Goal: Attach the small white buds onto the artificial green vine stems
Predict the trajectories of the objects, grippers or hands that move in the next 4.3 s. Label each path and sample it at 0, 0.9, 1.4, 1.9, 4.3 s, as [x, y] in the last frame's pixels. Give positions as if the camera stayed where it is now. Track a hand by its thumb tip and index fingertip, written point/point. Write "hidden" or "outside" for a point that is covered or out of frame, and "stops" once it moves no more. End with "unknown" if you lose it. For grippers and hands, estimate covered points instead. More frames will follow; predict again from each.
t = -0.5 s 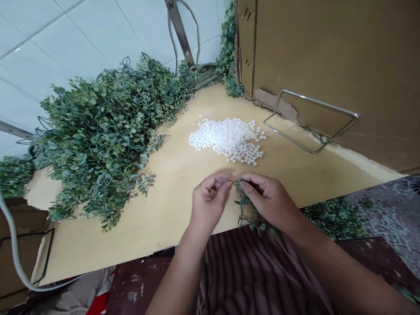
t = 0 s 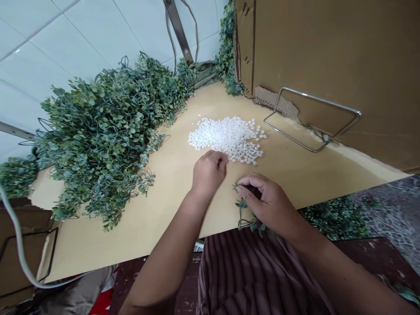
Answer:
left hand: [222, 161]/[227, 163] [227, 188]/[227, 185] [233, 189]/[228, 181] [234, 191]/[228, 184] [167, 190]/[170, 187]

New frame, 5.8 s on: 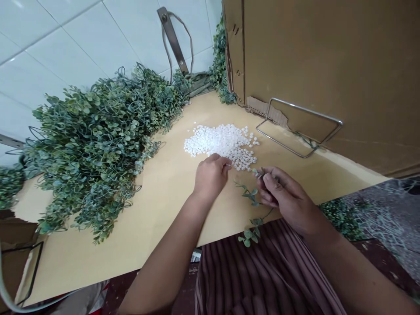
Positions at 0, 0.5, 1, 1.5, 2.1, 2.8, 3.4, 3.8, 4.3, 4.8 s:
green artificial vine sprig: [254, 201] [244, 203] [238, 206] [239, 206] [238, 207] [239, 208] [239, 207] [239, 208] [241, 206] [241, 204]
small white bud: hidden [223, 171] [224, 187] [227, 188] [227, 190] [227, 190] [226, 191] [227, 191] [230, 189] [232, 186]
left hand: [225, 167]/[231, 166] [225, 172]/[226, 170] [229, 189]/[225, 185] [232, 192]/[228, 186] [233, 193]/[229, 189] [231, 192]/[228, 187] [229, 192]/[228, 188] [232, 192]/[228, 189] [234, 190]/[232, 188] [227, 189]/[230, 181]
right hand: [263, 174]/[256, 180] [244, 183]/[245, 190] [232, 189]/[231, 193] [233, 190]/[233, 194] [233, 193]/[234, 198] [235, 192]/[235, 199] [236, 194]/[236, 201] [236, 195]/[234, 201] [233, 193]/[231, 197] [234, 190]/[232, 193]

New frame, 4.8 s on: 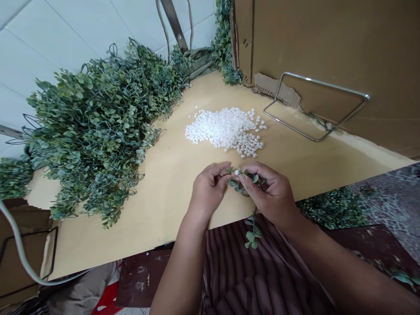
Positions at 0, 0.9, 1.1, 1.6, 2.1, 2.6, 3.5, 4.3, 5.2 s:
green artificial vine sprig: [245, 191] [248, 198] [247, 195] [247, 194] [240, 196] [241, 195] [257, 188] [281, 181] [271, 169]
small white bud: hidden hidden [222, 149] [224, 157] [231, 175] [231, 176] [260, 155] [287, 159] [273, 149]
left hand: [231, 176]/[234, 167] [240, 173]/[236, 174] [227, 153]/[226, 151] [227, 158]/[228, 158] [235, 177]/[232, 174] [238, 180]/[230, 174] [236, 204]/[229, 187] [245, 199]/[255, 181] [219, 156]/[222, 152]
right hand: [239, 176]/[237, 179] [239, 178]/[242, 190] [240, 174]/[244, 188] [244, 177]/[243, 188] [241, 181]/[237, 189] [241, 182]/[238, 192] [259, 160]/[254, 167] [255, 194]/[237, 180] [248, 180]/[249, 190]

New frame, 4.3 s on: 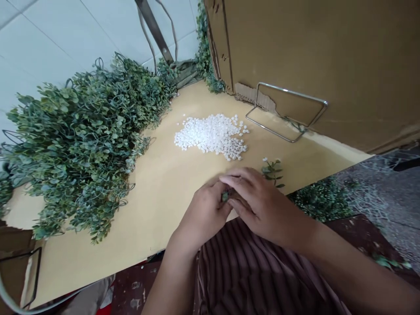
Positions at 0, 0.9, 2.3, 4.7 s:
green artificial vine sprig: [262, 181] [254, 170] [248, 176] hidden
small white bud: [265, 160] [255, 152] [243, 157] hidden
small white bud: hidden [207, 155] [222, 181] hidden
left hand: [233, 200]/[241, 183] [207, 161]/[211, 156] [224, 181]/[221, 178] [104, 173]/[109, 171]
right hand: [240, 194]/[222, 182] [233, 182]/[236, 191] [229, 185]/[232, 197] unknown

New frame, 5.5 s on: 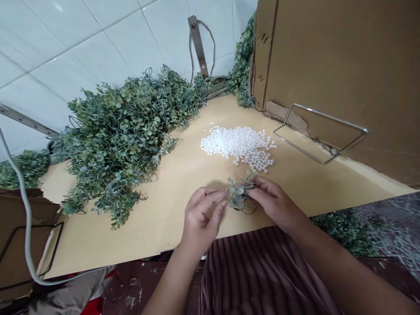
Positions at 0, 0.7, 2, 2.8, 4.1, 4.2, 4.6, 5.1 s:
green artificial vine sprig: [240, 192] [260, 209] [256, 208] [255, 209] [256, 212] stops
small white bud: hidden hidden [245, 181] [245, 185] [247, 188] stops
left hand: [223, 201]/[230, 195] [247, 182]/[247, 179] [250, 182]/[245, 179] [251, 187]/[245, 183] [249, 189]/[248, 186] [249, 190]/[248, 186] [254, 190]/[248, 187] [256, 191]/[249, 188]
right hand: [243, 191]/[245, 192] [249, 186]/[252, 200] [248, 187]/[245, 198] [249, 189]/[255, 205] [250, 190]/[261, 204] [250, 190]/[261, 204] [251, 190]/[257, 206] [249, 190]/[251, 204]

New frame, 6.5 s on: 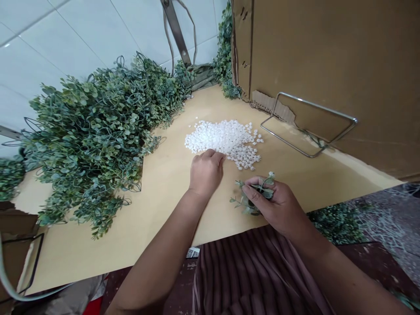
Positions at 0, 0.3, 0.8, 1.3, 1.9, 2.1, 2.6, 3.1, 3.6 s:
small white bud: [271, 174] [271, 173] [263, 177] [266, 177] [265, 177] [265, 178] [266, 178] [256, 177] [262, 173]
small white bud: hidden [218, 158] [231, 183] [232, 185] [232, 187] [234, 188] [234, 189] [232, 191] [233, 185]
left hand: [220, 159]/[224, 160] [221, 158]/[221, 160] [236, 183]/[234, 181] [237, 186]/[232, 183] [239, 187]/[234, 184] [241, 189]/[235, 187] [240, 189]/[235, 187] [239, 192]/[232, 191] [230, 199]/[228, 187]
right hand: [243, 187]/[244, 195] [243, 185]/[243, 194] [237, 189]/[235, 197] [237, 190]/[237, 198] [238, 190]/[238, 198] [240, 191]/[240, 200] [239, 192]/[238, 201] [236, 193]/[238, 202] [237, 186]/[238, 196]

